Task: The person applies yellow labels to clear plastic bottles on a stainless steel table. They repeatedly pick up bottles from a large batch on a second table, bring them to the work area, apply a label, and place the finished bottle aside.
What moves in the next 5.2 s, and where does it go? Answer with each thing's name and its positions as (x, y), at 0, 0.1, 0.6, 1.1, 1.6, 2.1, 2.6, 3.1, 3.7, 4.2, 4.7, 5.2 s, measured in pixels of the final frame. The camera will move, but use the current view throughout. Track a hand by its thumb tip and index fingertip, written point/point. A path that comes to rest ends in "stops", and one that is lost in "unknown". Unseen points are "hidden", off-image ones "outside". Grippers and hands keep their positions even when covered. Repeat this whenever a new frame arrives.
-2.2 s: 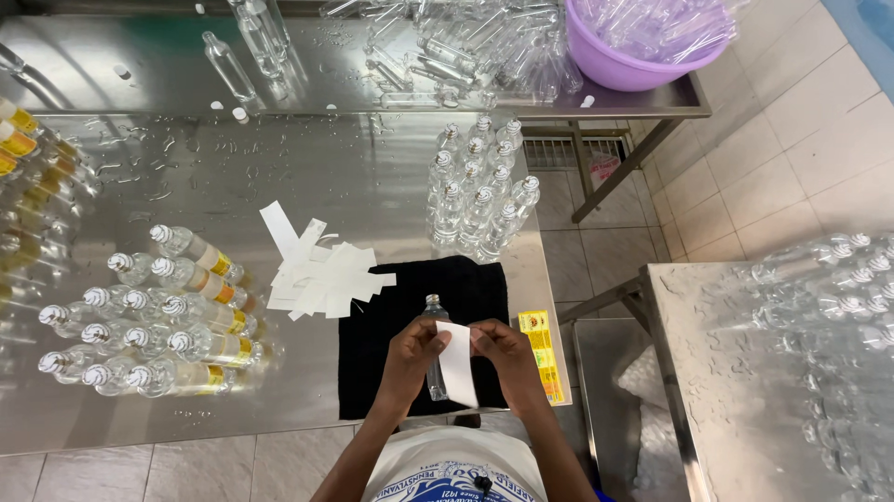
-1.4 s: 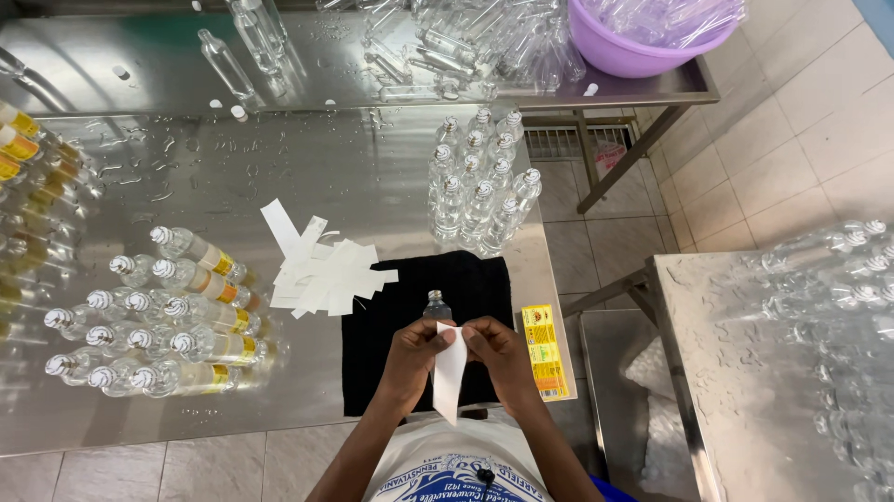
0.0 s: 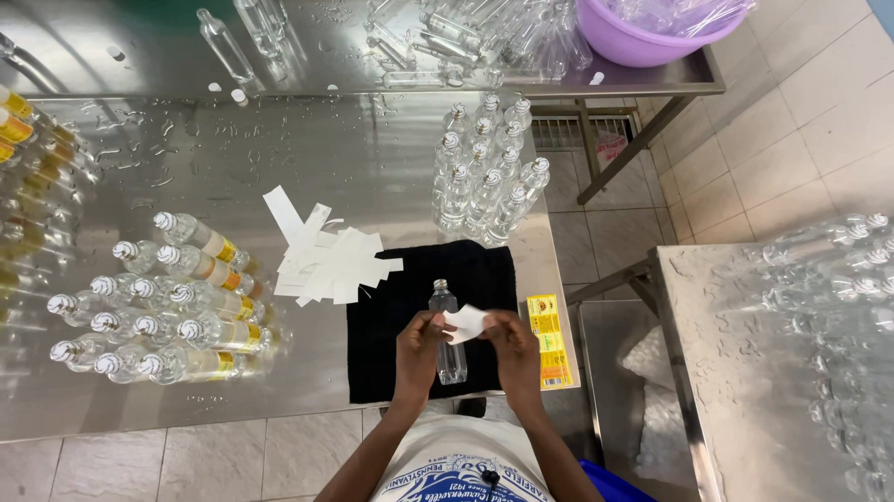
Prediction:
yellow label: (464, 323) (479, 315) (473, 335) (433, 349) (340, 335) (242, 375) (349, 311) (428, 336) (449, 338) (452, 352) stops
white backing strip: hidden hidden hidden (453, 326) (375, 297) (316, 253) (295, 256) stops
left hand: (441, 316)/(451, 320) (443, 326)/(455, 329) (459, 321)/(462, 316) (445, 323)/(448, 319) (317, 349)/(321, 341) (233, 377)/(240, 373) (361, 338)/(359, 305) (419, 321)/(415, 309) (433, 344)/(435, 339) (436, 358)/(436, 369) (438, 362)/(442, 376) (440, 364)/(441, 369)
right hand: (487, 322)/(482, 316) (511, 311)/(505, 306) (474, 315)/(469, 297) (444, 335)/(440, 316) (384, 283)/(382, 298) (330, 257)/(354, 225) (394, 316)/(391, 316) (438, 314)/(443, 290) (478, 371)/(473, 359) (470, 352)/(472, 355) stops

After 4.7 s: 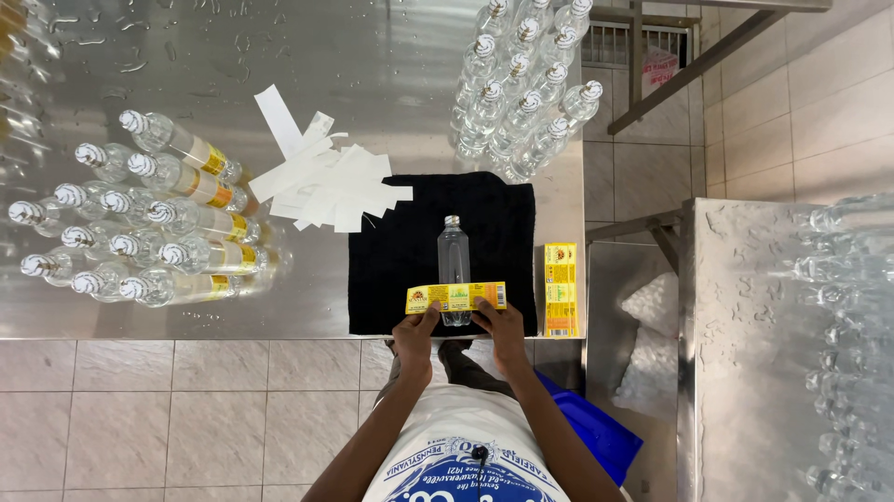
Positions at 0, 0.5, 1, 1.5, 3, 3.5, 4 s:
clear plastic bottle: (454, 271) (454, 271) (441, 264) (345, 290) (215, 311) stops
clear plastic bottle: (539, 149) (539, 149) (539, 149) (539, 149) (457, 261) stops
yellow label: (455, 297) (456, 298) (457, 291) (392, 292) (238, 305) stops
left hand: (439, 301)/(442, 315) (441, 303)/(441, 307) (428, 308)/(402, 282) (374, 292)/(375, 268) (360, 296)/(324, 292) (519, 290)/(518, 275) (497, 287)/(498, 273)
right hand: (476, 297)/(479, 295) (474, 299)/(481, 294) (441, 309)/(487, 281) (398, 333)/(409, 302) (440, 267)/(470, 261) (538, 278)/(555, 270) (553, 279)/(553, 283)

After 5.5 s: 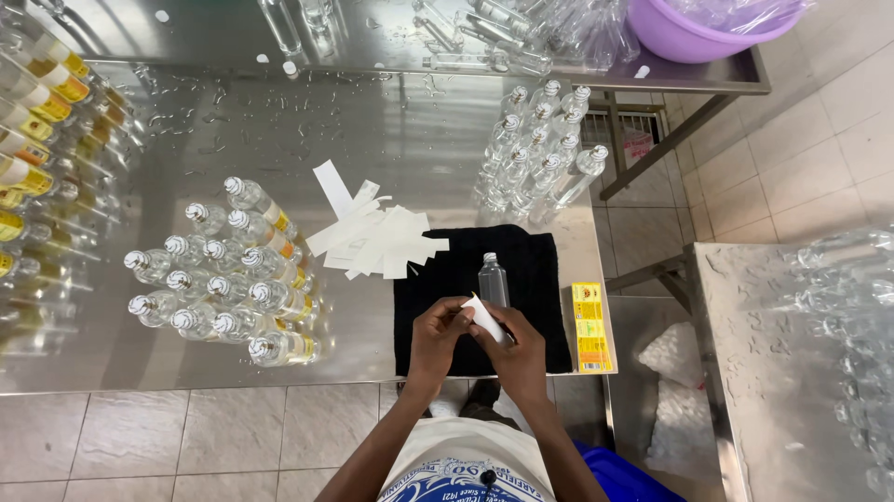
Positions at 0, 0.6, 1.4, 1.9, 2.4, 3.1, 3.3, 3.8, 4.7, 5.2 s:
yellow label: (485, 319) (498, 335) (514, 317) (526, 321) (512, 319) (554, 291) (564, 291) (509, 282) (507, 334) (497, 324)
white backing strip: hidden hidden (504, 359) (483, 310) (486, 301) (346, 212) (316, 221) stops
left hand: (471, 308)/(475, 301) (489, 318)/(497, 310) (510, 293)/(497, 268) (524, 303)/(530, 288) (479, 296)/(487, 301) (326, 223)/(321, 218) (438, 257)/(414, 242) (480, 280)/(504, 293) (514, 325)/(500, 284) (488, 337)/(483, 335)
right hand: (470, 329)/(481, 303) (501, 315)/(502, 316) (531, 304)/(527, 299) (540, 302)/(530, 294) (531, 312)/(517, 304) (583, 305)/(580, 300) (583, 302)/(580, 298) (527, 333)/(508, 322) (511, 320)/(509, 311) (510, 322)/(513, 333)

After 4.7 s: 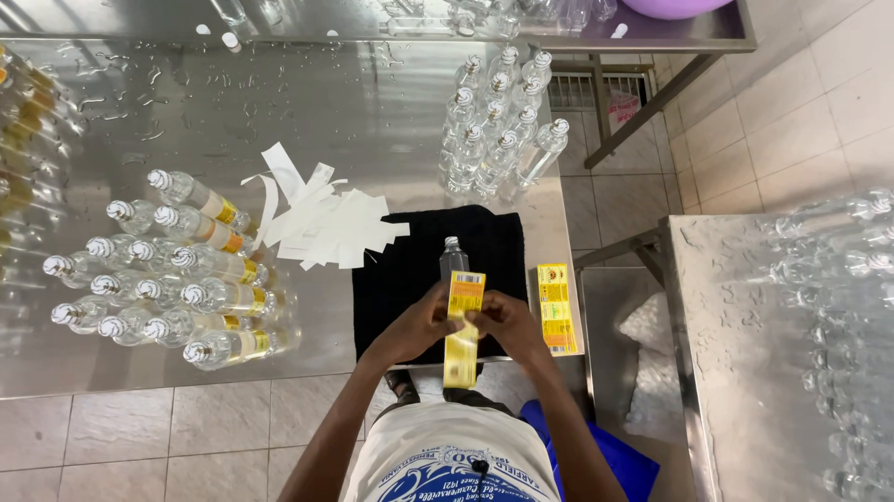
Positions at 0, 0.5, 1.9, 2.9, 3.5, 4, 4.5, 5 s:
clear plastic bottle: (228, 346) (228, 346) (228, 346) (228, 346) (228, 353) (200, 328) (161, 317) (182, 314)
clear plastic bottle: (455, 283) (455, 283) (455, 283) (329, 324) (272, 329) (239, 301) (202, 290) (207, 285)
yellow label: (462, 328) (458, 314) (466, 313) (355, 329) (295, 334) (275, 320) (254, 305) (232, 289)
cluster of labeled bottles: (165, 271) (165, 271) (165, 271) (165, 271) (176, 290) (172, 277) (147, 270) (151, 257)
left hand: (467, 320)/(455, 275) (447, 329)/(446, 325) (447, 321)/(432, 318) (367, 335)/(343, 294) (273, 351)/(198, 362) (253, 323)/(150, 334) (228, 310)/(141, 330) (330, 326)/(278, 313)
right hand: (467, 313)/(467, 303) (470, 312)/(475, 323) (454, 324)/(484, 310) (365, 354)/(370, 308) (279, 358)/(281, 306) (247, 332)/(247, 249) (232, 323)/(229, 250) (528, 167)/(565, 139)

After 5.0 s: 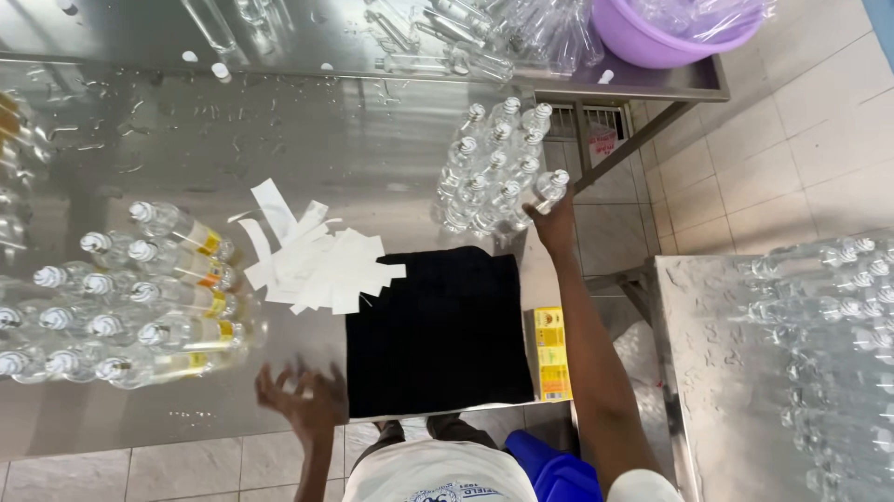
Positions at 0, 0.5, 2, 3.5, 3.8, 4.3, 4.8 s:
clear plastic bottle: (542, 199) (460, 323) (444, 328) stops
yellow label: hidden (554, 346) (508, 355) (424, 375) (426, 377) (502, 364) (496, 352)
left hand: (322, 372)/(265, 360) (428, 347)/(404, 322) (506, 331)/(496, 312) (404, 365)/(407, 355) (403, 363)/(413, 357) (490, 454)/(477, 380) (464, 356)/(463, 342)
right hand: (523, 204)/(559, 177) (440, 315)/(468, 284) (522, 335)/(513, 333) (412, 392)/(417, 353) (420, 394)/(422, 355) (516, 340)/(527, 329) (489, 371)/(511, 330)

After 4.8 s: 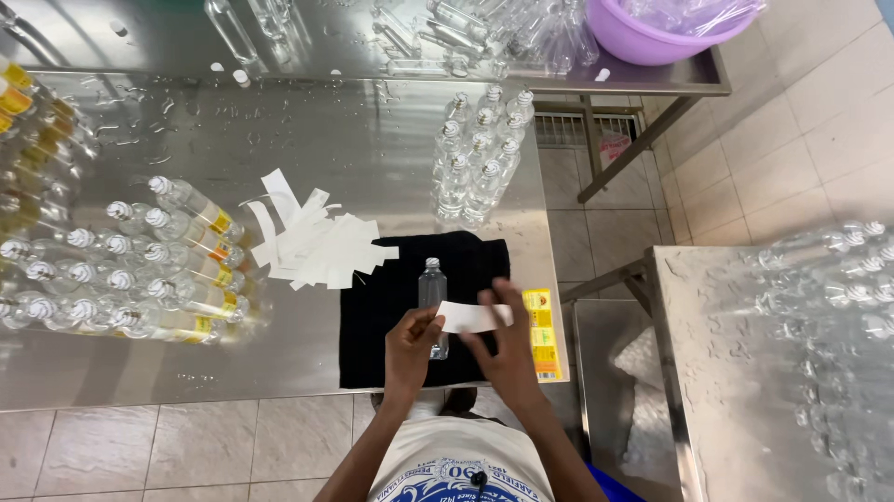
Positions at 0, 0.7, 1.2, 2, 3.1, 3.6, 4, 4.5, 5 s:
yellow label: (474, 318) (505, 329) (502, 330) (411, 345) (360, 356) (416, 295) (455, 263) (428, 300) (444, 317)
white backing strip: hidden hidden hidden hidden hidden (327, 274) (320, 249) stops
left hand: (441, 318)/(442, 307) (491, 322)/(491, 314) (488, 331)/(492, 319) (391, 314)/(382, 294) (355, 320)/(376, 341) (287, 248)/(307, 242) (339, 264)/(351, 270) (429, 306)/(425, 299) (431, 309)/(436, 308)
right hand: (463, 332)/(483, 292) (494, 335)/(493, 307) (505, 338)/(504, 309) (479, 334)/(464, 337) (367, 333)/(363, 323) (464, 314)/(463, 306) (470, 280)/(467, 269) (427, 305)/(420, 291) (464, 308)/(470, 288)

